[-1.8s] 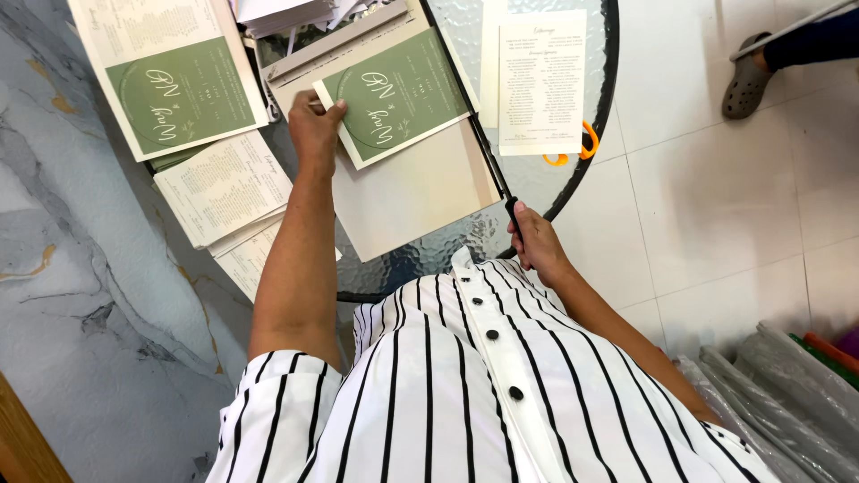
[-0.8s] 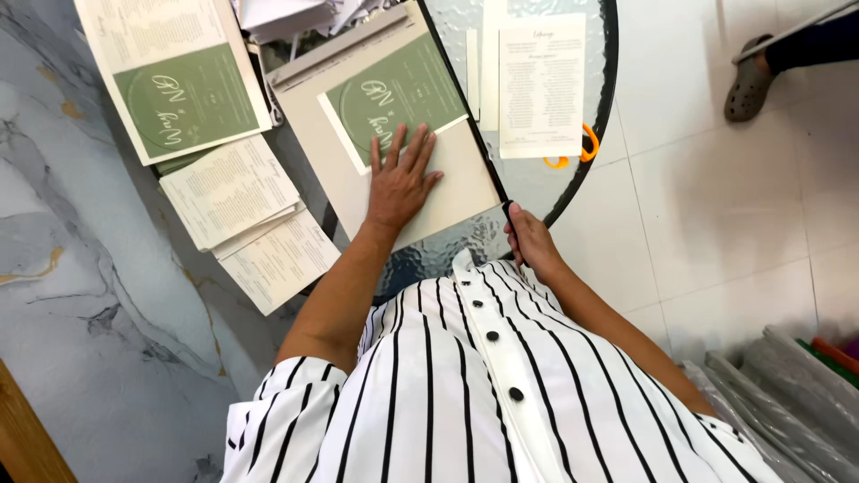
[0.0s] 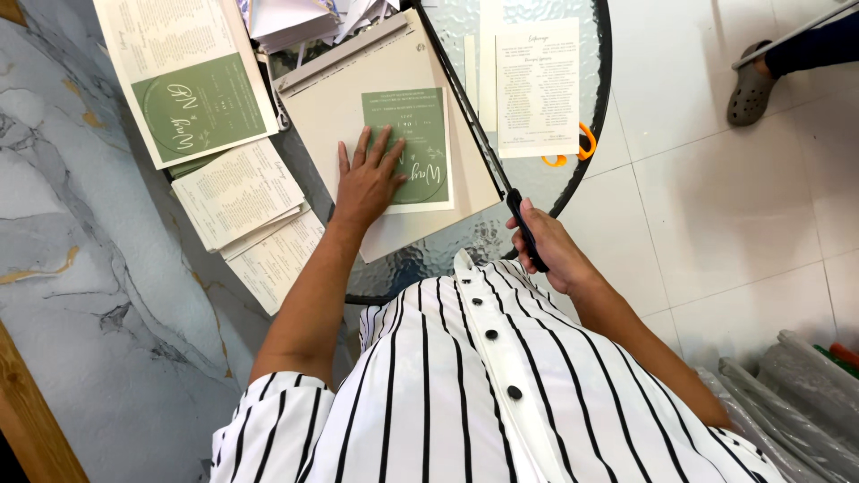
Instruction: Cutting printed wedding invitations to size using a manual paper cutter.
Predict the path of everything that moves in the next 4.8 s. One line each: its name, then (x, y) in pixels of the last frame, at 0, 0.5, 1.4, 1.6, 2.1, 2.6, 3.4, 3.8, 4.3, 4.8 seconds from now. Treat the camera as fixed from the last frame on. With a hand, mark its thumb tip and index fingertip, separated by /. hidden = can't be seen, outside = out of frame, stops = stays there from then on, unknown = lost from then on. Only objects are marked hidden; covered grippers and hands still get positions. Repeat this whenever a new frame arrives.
green invitation card: (408, 148) (422, 131) (428, 129) stops
left hand: (405, 175)/(404, 140) (435, 168)/(416, 124) (440, 168)/(423, 124) stops

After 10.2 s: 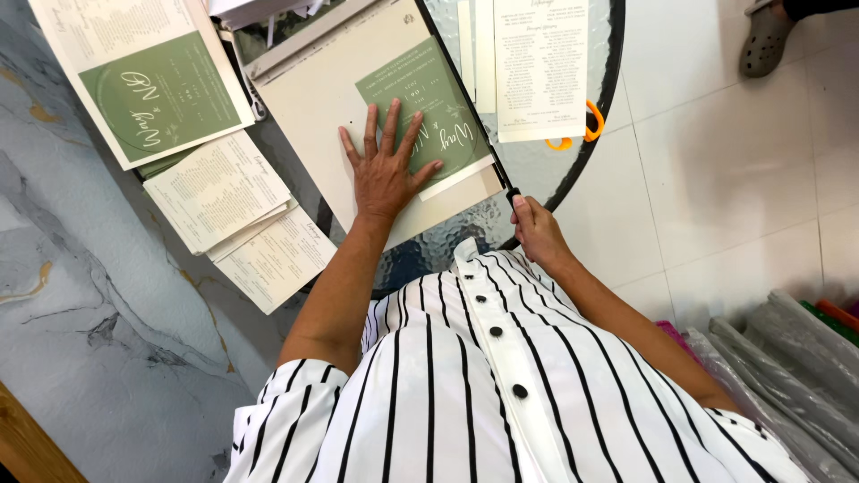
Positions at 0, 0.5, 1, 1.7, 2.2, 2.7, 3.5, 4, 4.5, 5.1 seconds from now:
green invitation card: (421, 114) (424, 117) (406, 74) (401, 74) (400, 72) (399, 72) (400, 69) (393, 64) (393, 54) (391, 56)
paper cutter blade arm with black handle: (479, 123) (479, 123) (478, 124) (474, 119) (475, 118) (474, 117) (473, 119) (472, 113) stops
left hand: (442, 161)/(423, 114) (440, 161)/(422, 114) (418, 121)/(398, 69) (377, 66)/(327, 57) (369, 57)/(337, 54) (365, 66)/(319, 64) (367, 64)/(365, 63) (358, 65)/(354, 66) (360, 52)/(355, 62) (359, 53)/(349, 58)

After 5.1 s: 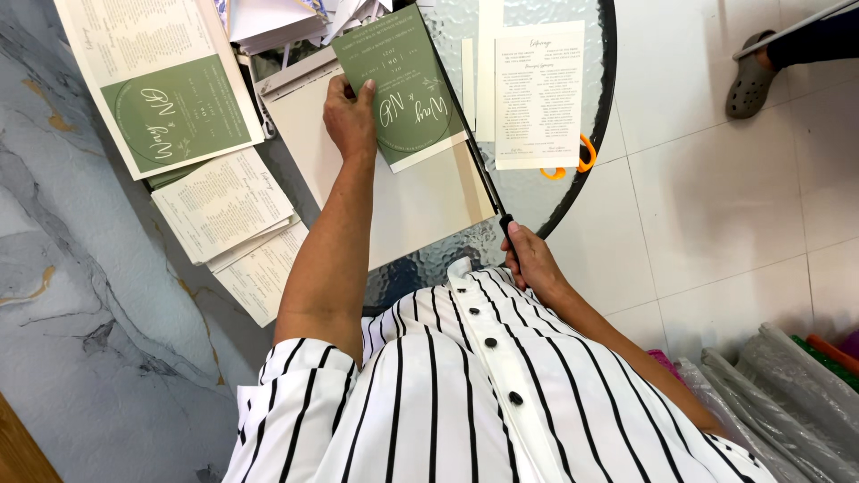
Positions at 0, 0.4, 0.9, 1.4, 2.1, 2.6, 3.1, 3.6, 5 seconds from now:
green invitation card: (399, 87) (400, 88) (400, 87) (400, 93) (413, 160) (362, 208) (314, 191) (217, 220) (257, 233)
paper cutter blade arm with black handle: (471, 140) (472, 140) (471, 140) (472, 146) (476, 148) (470, 160) (468, 157) (471, 155) (471, 143)
left hand: (369, 83)/(359, 87) (379, 100)/(350, 75) (457, 180)/(449, 143) (457, 179)/(449, 145) (448, 253)/(457, 213) (344, 243)/(348, 243) (262, 251)/(263, 226) (139, 260)/(131, 244) (222, 202)/(186, 185)
right hand: (513, 223)/(506, 251) (512, 222)/(506, 250) (513, 221)/(503, 248) (507, 221)/(502, 249) (512, 221)/(504, 246) (507, 226)/(499, 250) (508, 229)/(500, 253) (508, 227)/(501, 252) (577, 154)/(581, 155)

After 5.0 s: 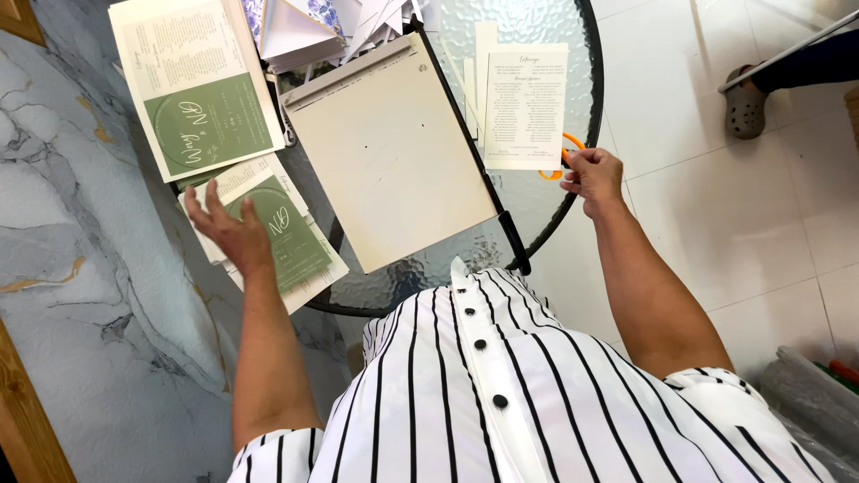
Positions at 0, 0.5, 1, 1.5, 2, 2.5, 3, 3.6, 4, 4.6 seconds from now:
white printed entourage card: (525, 107) (526, 108) (536, 71) (460, 165) (405, 178) stops
cream paper offcut strips: (479, 86) (479, 86) (479, 86) (479, 86) (479, 86) (486, 67) (485, 69) (483, 63) (482, 58) outside
left hand: (243, 195)/(212, 176) (391, 191)/(377, 160) (364, 191)/(341, 160) (401, 170)/(398, 164) (365, 201)/(339, 175) (420, 210)/(405, 184) (420, 208)/(404, 184) stops
right hand: (568, 152)/(572, 155) (553, 129)/(573, 127) (575, 89)/(586, 85) (506, 149)/(517, 144) (501, 125)/(518, 100) (468, 98)/(510, 73) (492, 109)/(507, 93) (489, 104)/(504, 85) (487, 103)/(499, 84) outside

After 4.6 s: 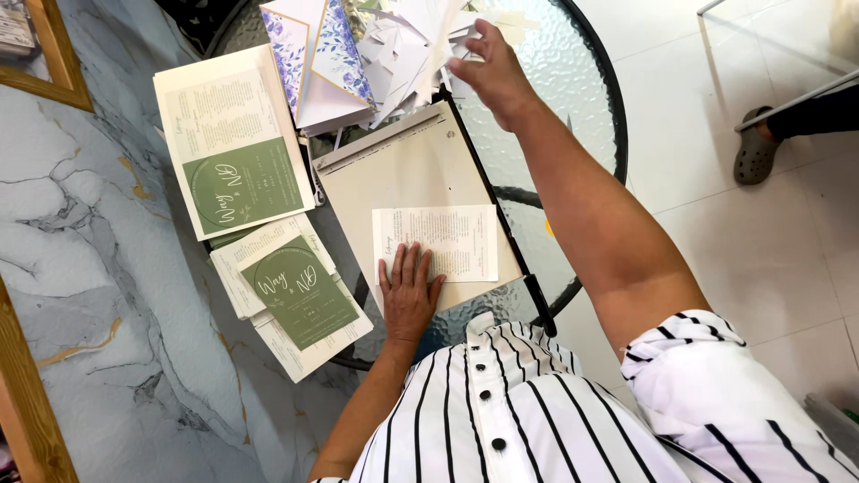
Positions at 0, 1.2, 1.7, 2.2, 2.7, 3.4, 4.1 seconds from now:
white printed entourage card: (435, 244) (420, 203) (425, 193) stops
cream paper offcut strips: (436, 47) (386, 102) (386, 102) (386, 102) (386, 102) (386, 102) hidden
left hand: (444, 275)/(429, 251) (447, 245)/(435, 217) (456, 236)/(441, 205) (455, 236)/(440, 205) (455, 235)/(441, 205) (459, 238)/(447, 209) (461, 239)/(453, 211)
right hand: (451, 61)/(477, 23) (539, 287)/(530, 299) (545, 290)/(536, 298) (541, 284)/(530, 300) (541, 285)/(530, 301) (541, 283)/(531, 301) (539, 277)/(528, 303)

